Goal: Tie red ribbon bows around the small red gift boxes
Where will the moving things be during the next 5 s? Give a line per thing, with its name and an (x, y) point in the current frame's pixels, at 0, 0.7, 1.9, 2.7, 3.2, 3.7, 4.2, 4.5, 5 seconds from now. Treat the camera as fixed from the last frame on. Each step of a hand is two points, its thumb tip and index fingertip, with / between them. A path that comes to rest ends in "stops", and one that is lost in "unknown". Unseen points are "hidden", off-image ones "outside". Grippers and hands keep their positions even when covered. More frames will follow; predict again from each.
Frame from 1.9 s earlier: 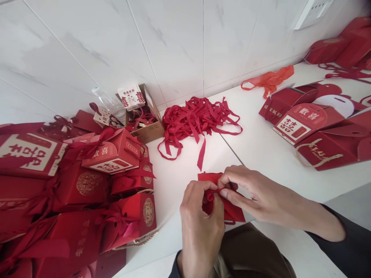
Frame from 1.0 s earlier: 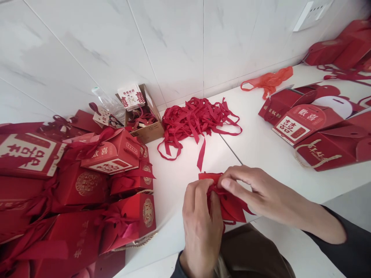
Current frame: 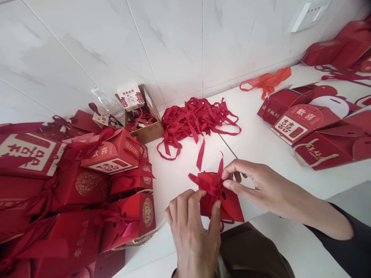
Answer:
small red gift box: (223, 199) (222, 201) (221, 201) (225, 199) (225, 204) (228, 204) (228, 204) (229, 201) (227, 199)
red satin ribbon: (213, 188) (210, 191) (213, 186) (218, 190) (222, 196) (223, 202) (222, 202) (223, 197) (220, 194)
left hand: (209, 200)/(206, 196) (198, 204)/(199, 202) (201, 202)/(207, 205) (210, 199)/(205, 194) (209, 200)/(204, 189) (211, 203)/(206, 190) (205, 199)/(198, 187) (214, 198)/(210, 199) (216, 195)/(207, 191)
right hand: (224, 180)/(225, 183) (227, 181)/(224, 182) (225, 174)/(227, 178) (228, 177)/(227, 174) (242, 220)/(246, 223) (229, 177)/(225, 174) (229, 189)/(227, 193) (231, 187)/(228, 190) (237, 182)/(230, 177)

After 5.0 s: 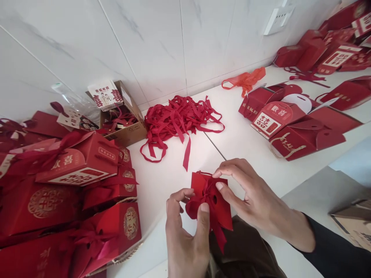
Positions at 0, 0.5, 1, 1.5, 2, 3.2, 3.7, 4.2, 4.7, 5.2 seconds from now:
small red gift box: (213, 201) (214, 200) (215, 201) (215, 202) (217, 202) (215, 207) (210, 199) (214, 207) (217, 208) (217, 209)
left hand: (201, 198)/(193, 194) (202, 202)/(204, 202) (200, 205)/(201, 203) (205, 200)/(204, 192) (207, 199)/(210, 197) (196, 197)/(205, 201) (194, 195)/(202, 196) (195, 197)/(201, 201) (198, 204)/(202, 208) (201, 205)/(204, 210)
right hand: (222, 181)/(215, 177) (219, 176)/(217, 181) (217, 181)/(218, 186) (216, 182)/(210, 180) (217, 183)/(214, 185) (218, 207)/(214, 204) (207, 219)/(202, 221) (223, 209)/(213, 199) (222, 186)/(220, 188) (222, 186)/(225, 191)

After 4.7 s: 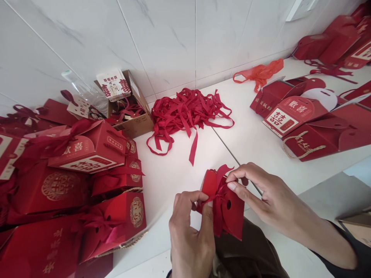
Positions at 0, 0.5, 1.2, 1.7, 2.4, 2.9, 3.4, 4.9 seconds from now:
small red gift box: (224, 204) (224, 205) (224, 197) (224, 194) (223, 199) (224, 200) (221, 202) (218, 200)
red satin ribbon: (218, 196) (219, 194) (216, 186) (219, 191) (222, 200) (222, 200) (216, 193) (213, 195)
left hand: (205, 199)/(208, 203) (207, 200)/(210, 205) (215, 208)/(219, 202) (206, 180)/(211, 179) (204, 175)/(203, 168) (203, 178)/(198, 171) (217, 216)/(224, 222) (203, 214)/(209, 214)
right hand: (231, 183)/(228, 185) (231, 182)/(233, 187) (225, 167)/(225, 171) (227, 200)/(228, 197) (230, 202)/(238, 209) (232, 202)/(236, 209) (226, 192)/(224, 199) (214, 171)/(213, 178)

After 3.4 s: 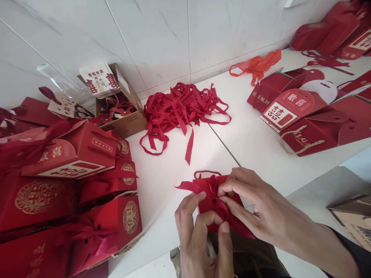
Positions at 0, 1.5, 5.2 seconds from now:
red gift box with white label: (294, 107) (294, 107) (295, 98)
left hand: (215, 220)/(222, 226) (200, 218)/(206, 218) unknown
right hand: (224, 194)/(222, 201) (211, 172)/(210, 179) (295, 103)/(294, 93)

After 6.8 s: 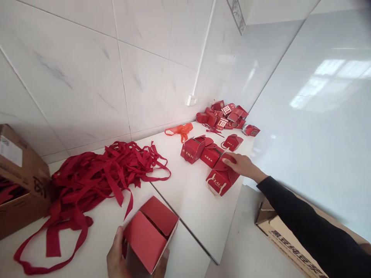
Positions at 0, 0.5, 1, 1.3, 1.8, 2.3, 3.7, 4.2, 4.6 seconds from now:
red gift box with white label: hidden hidden (151, 245) outside outside outside outside outside outside
red satin ribbon: (130, 203) (130, 203) (130, 203) (130, 203) (151, 205) (159, 239) (160, 226) (143, 229) (160, 222)
right hand: (222, 157)/(224, 154) (225, 175)/(233, 161) (210, 173)/(214, 159) (144, 222)/(126, 223) (161, 212)/(162, 212) (167, 266)/(180, 272) (156, 271)/outside outside outside

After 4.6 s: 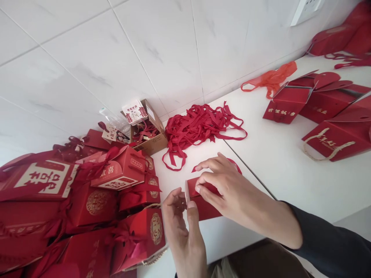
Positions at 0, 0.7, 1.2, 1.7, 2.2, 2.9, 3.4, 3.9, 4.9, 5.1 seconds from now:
red gift box with white label: (204, 199) (203, 201) (205, 201) (212, 198) (212, 198) (213, 198) (211, 197) (212, 200) (214, 208) (211, 214)
red satin ribbon: (233, 164) (230, 164) (232, 165) (208, 193) (212, 194) (210, 192) (213, 185) (214, 188) (198, 169) (201, 156)
left hand: (187, 200)/(177, 191) (190, 203)/(180, 193) (185, 199)/(188, 200) (151, 208)/(155, 211) (167, 216)/(172, 219) (173, 201)/(181, 197) (191, 191)/(203, 193) (168, 188)/(177, 188) (194, 177)/(203, 189) (187, 172)/(196, 167)
right hand: (200, 183)/(204, 195) (195, 188)/(198, 200) (194, 189)/(197, 200) (233, 168)/(223, 162) (240, 185)/(246, 204) (235, 173)/(234, 173) (218, 189)/(214, 171) (228, 175)/(222, 169) (210, 170)/(203, 153) (209, 156)/(201, 147)

